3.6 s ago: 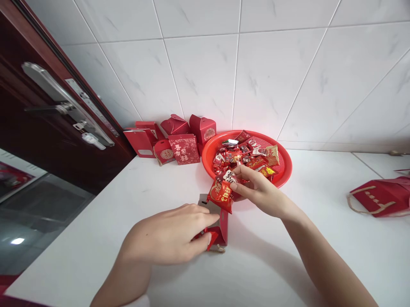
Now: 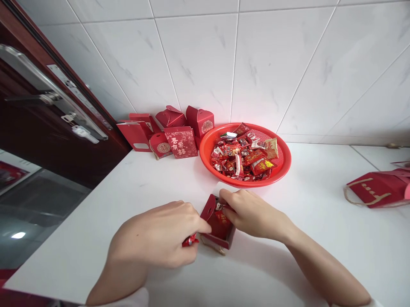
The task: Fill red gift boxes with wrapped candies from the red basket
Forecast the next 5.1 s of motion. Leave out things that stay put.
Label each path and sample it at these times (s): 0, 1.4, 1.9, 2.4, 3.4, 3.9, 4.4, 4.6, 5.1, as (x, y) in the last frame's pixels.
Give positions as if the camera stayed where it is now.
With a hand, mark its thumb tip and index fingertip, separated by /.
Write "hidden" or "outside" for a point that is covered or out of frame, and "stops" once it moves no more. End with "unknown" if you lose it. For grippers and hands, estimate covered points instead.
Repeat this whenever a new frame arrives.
red gift box with rope handles: (218, 224) (224, 226) (222, 226) (223, 225) (243, 235) (242, 233) (237, 232) (238, 229) (233, 223)
red snack packet with patterned candy: (220, 221) (223, 226) (237, 231) stops
small red wrapped candy: (190, 241) (195, 242) (222, 199) (225, 199) (236, 219) (240, 214) (230, 225) (228, 220) (228, 220)
left hand: (189, 244)/(196, 253) (192, 244)/(192, 257) (224, 203)/(220, 197) (213, 210)/(213, 206) (220, 232)/(216, 241) (218, 223)/(221, 229) (217, 234)/(219, 233) (215, 229)/(220, 228) (223, 228)/(224, 217)
right hand: (230, 209)/(228, 213) (232, 209)/(236, 220) (232, 211)/(222, 202) (233, 202)/(226, 203) (266, 222)/(254, 229) (270, 221)/(255, 229) (262, 226)/(254, 235) (266, 223)/(250, 228) (258, 213)/(242, 214)

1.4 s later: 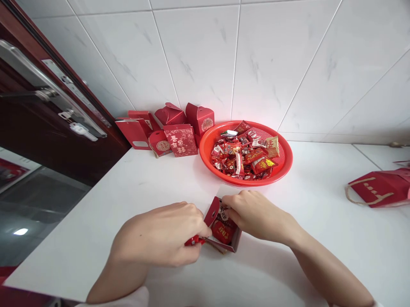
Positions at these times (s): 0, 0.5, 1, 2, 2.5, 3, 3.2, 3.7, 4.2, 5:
red gift box with rope handles: (224, 226) (222, 226) (223, 224) (243, 235) (242, 233) (237, 232) (238, 228) (233, 222) stops
red snack packet with patterned candy: (223, 226) (237, 232) (237, 232) (237, 232) (237, 232) (237, 232) (237, 232) (237, 232) (237, 232) hidden
small red wrapped candy: (194, 241) (223, 199) (225, 198) (237, 219) (241, 214) (230, 225) (228, 220) (228, 220) (228, 220) hidden
left hand: (191, 243)/(191, 256) (225, 202)/(220, 197) (213, 209)/(212, 206) (220, 232)/(216, 241) (218, 222)/(221, 229) (217, 234)/(219, 232) (214, 229)/(220, 227) (223, 227)/(224, 217) (226, 228)/(215, 220) (210, 218)/(214, 211)
right hand: (232, 209)/(236, 219) (233, 211)/(222, 202) (234, 202)/(226, 202) (267, 222)/(254, 229) (271, 221)/(256, 229) (263, 226)/(254, 235) (266, 223)/(251, 228) (258, 212)/(242, 213) (245, 217)/(248, 218) (259, 219)/(259, 228)

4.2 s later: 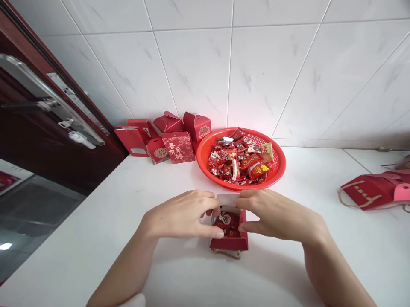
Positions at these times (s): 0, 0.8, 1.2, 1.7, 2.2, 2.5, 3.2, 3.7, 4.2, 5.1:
left hand: (222, 234)/(212, 226) (207, 224)/(210, 217) (211, 229)/(212, 228) (228, 242)/(222, 228) (223, 235)/(230, 219) (232, 234)/(229, 220) (231, 239)/(219, 215) (232, 241)/(227, 205) (229, 235)/(220, 210) (224, 221)/(208, 205)
right hand: (241, 223)/(244, 223) (255, 224)/(255, 233) (249, 228)/(246, 220) (249, 233)/(242, 229) (251, 229)/(243, 229) (249, 230)/(241, 227) (233, 230)/(240, 214) (228, 239)/(222, 215) (230, 230)/(214, 215) outside/(228, 262)

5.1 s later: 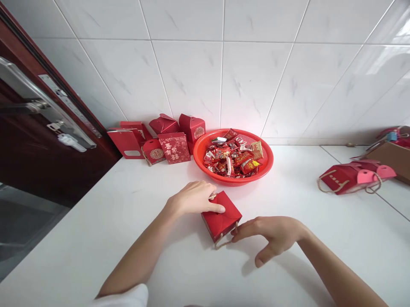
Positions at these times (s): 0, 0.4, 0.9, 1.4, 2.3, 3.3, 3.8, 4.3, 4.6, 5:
red gift box with rope handles: (222, 217) (218, 218) (217, 209) (218, 211) (215, 194) (235, 184) (237, 184) (236, 185) (236, 185) (236, 180)
left hand: (223, 211)/(208, 197) (223, 209)/(208, 201) (219, 189)/(224, 195) (221, 173)/(225, 173) (186, 148)/(188, 140) (222, 128)/(228, 121) (227, 130)/(229, 122) (224, 131)/(226, 124) stops
right hand: (258, 281)/(228, 247) (278, 267)/(233, 209) (232, 205)/(212, 189) (227, 179)/(218, 170) (227, 190)/(210, 163) (252, 177)/(228, 150) (253, 176)/(229, 160) (251, 178)/(228, 156) (250, 176)/(228, 153) (246, 172)/(228, 149)

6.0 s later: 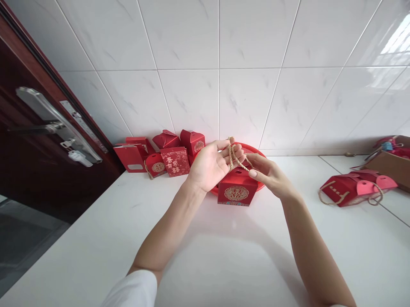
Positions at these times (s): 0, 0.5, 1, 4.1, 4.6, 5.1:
red gift box with rope handles: (238, 188) (245, 192) (249, 194) (322, 190) (326, 188) (326, 188)
left hand: (229, 143)/(232, 138) (248, 148)/(256, 153) (258, 148)/(273, 151) unknown
right hand: (246, 170)/(236, 157) (259, 168)/(249, 157) (264, 173)/(250, 155) (303, 184)/(308, 175) (295, 190)/(294, 186) (297, 188)/(298, 190)

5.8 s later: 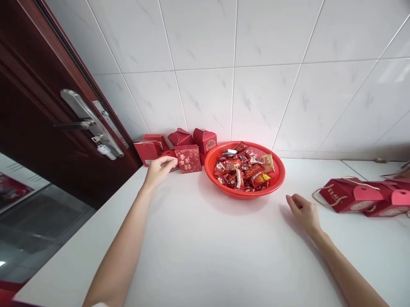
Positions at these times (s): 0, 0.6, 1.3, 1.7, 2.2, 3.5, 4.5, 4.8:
red floral-patterned gift box: (188, 159) (190, 159) (222, 213) (242, 229) (246, 240) (242, 232) (239, 217) (239, 217)
left hand: (177, 161)/(178, 163) (182, 152)/(187, 150) (210, 200)/(213, 204) (229, 207)/(233, 215) (244, 226)/(246, 225) (233, 216)/(244, 212) (234, 172)/(238, 174) (239, 168)/(239, 168)
right hand: (287, 196)/(295, 208) (282, 198)/(292, 210) (256, 192)/(259, 196) (249, 203)/(258, 208) (264, 238)/(255, 234) (269, 206)/(262, 205) (257, 164)/(257, 158) (257, 165)/(255, 160)

